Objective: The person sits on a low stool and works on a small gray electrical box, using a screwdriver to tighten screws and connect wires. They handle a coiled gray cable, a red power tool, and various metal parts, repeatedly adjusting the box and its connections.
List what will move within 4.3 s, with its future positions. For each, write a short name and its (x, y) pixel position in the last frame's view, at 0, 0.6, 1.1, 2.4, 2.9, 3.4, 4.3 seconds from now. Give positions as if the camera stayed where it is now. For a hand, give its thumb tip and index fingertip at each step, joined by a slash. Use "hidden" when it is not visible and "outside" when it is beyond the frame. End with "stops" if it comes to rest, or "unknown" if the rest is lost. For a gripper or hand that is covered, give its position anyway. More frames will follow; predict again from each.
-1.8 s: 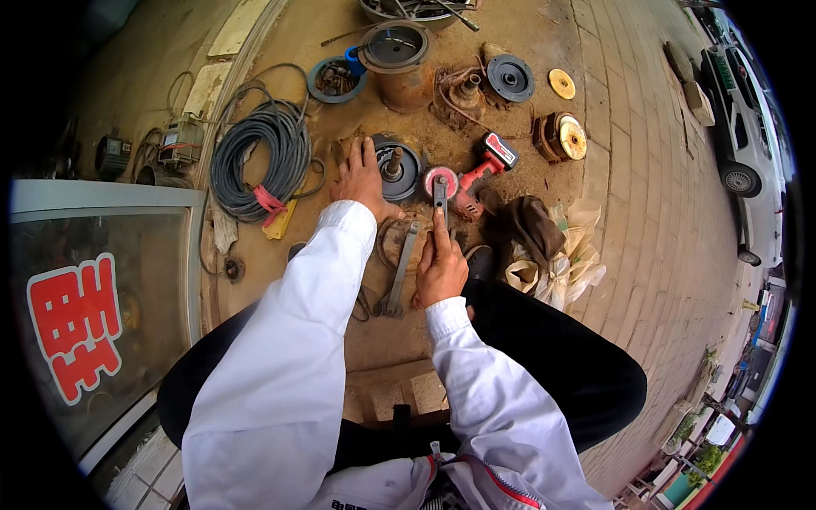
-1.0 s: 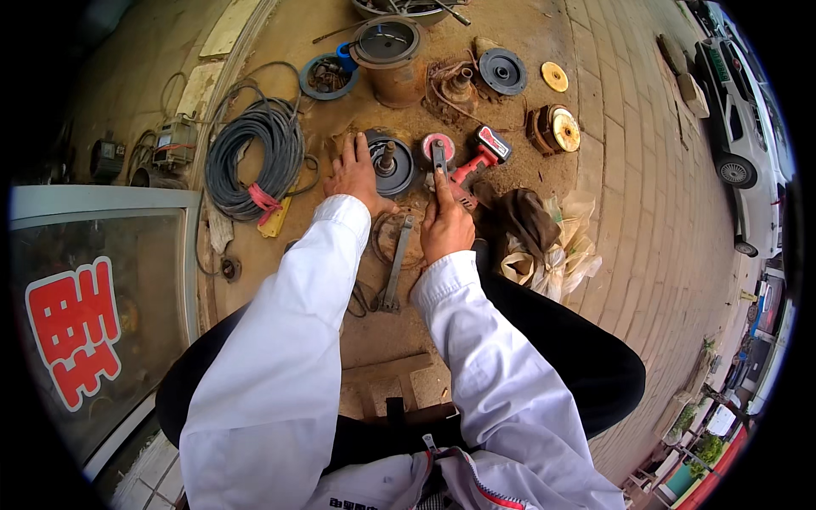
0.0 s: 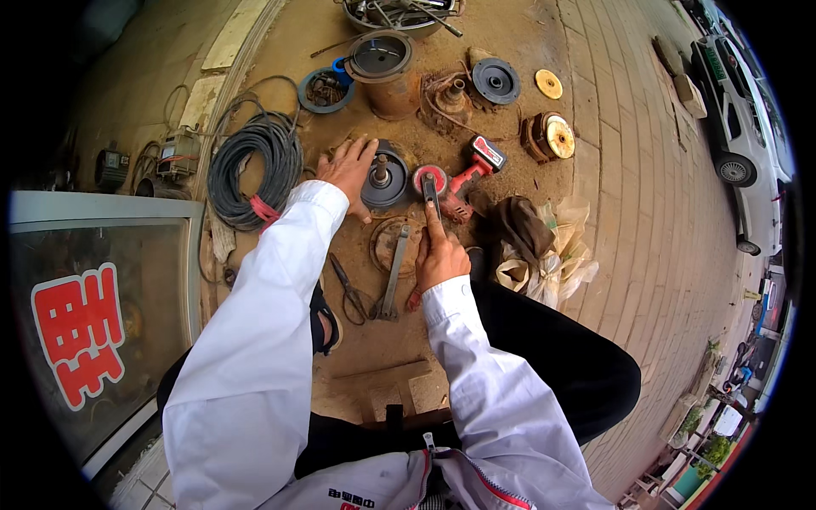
metal hand tool with round red head: (431, 201) (429, 204) (433, 186) (432, 213) (430, 225) (437, 193) (431, 169)
left hand: (363, 221)/(373, 138) (387, 223)/(369, 143) (385, 222)/(376, 141) (378, 224)/(378, 141) stops
right hand: (427, 240)/(432, 205) (427, 240)/(432, 209) (428, 217)/(432, 187) (420, 250)/(428, 221) (418, 255)/(431, 227) (424, 228)/(435, 196) (428, 209)/(431, 176)

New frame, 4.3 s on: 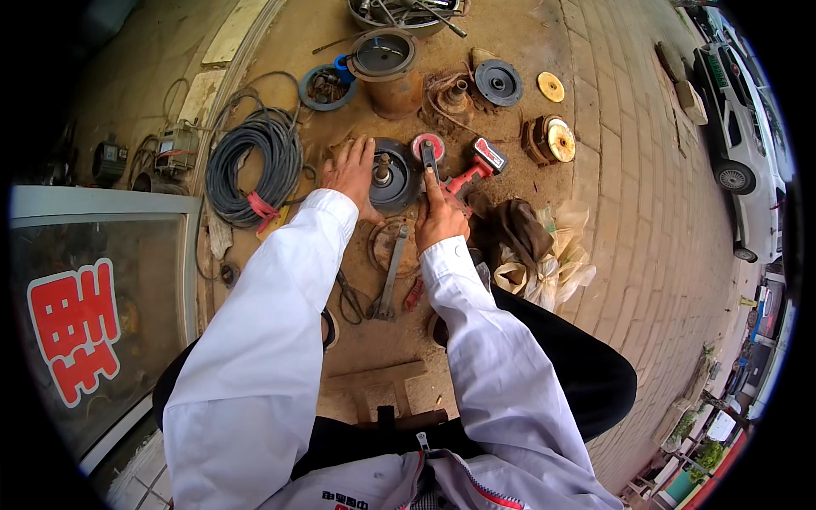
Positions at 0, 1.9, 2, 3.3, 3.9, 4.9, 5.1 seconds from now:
metal hand tool with round red head: (430, 168) (430, 170) (428, 167) (433, 174) (431, 193) (434, 195) (432, 225)
left hand: (376, 224)/(368, 137) (395, 220)/(365, 145) (394, 221)/(364, 146) unknown
right hand: (426, 209)/(429, 176) (420, 219)/(425, 188) (419, 210)/(424, 180) (424, 215)/(431, 182) (422, 227)/(433, 194) (426, 228)/(435, 193) (424, 252)/(432, 218)

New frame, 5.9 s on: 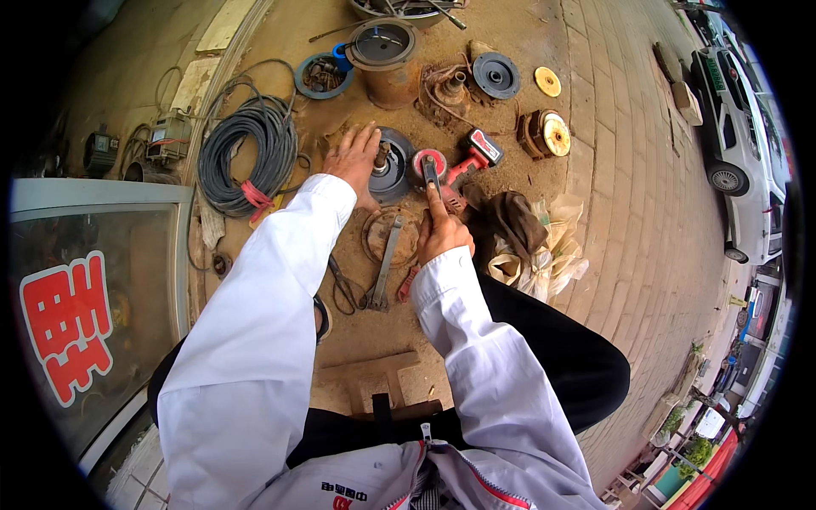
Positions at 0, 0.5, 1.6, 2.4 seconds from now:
metal hand tool with round red head: (432, 185) (433, 193) (428, 201) (433, 206)

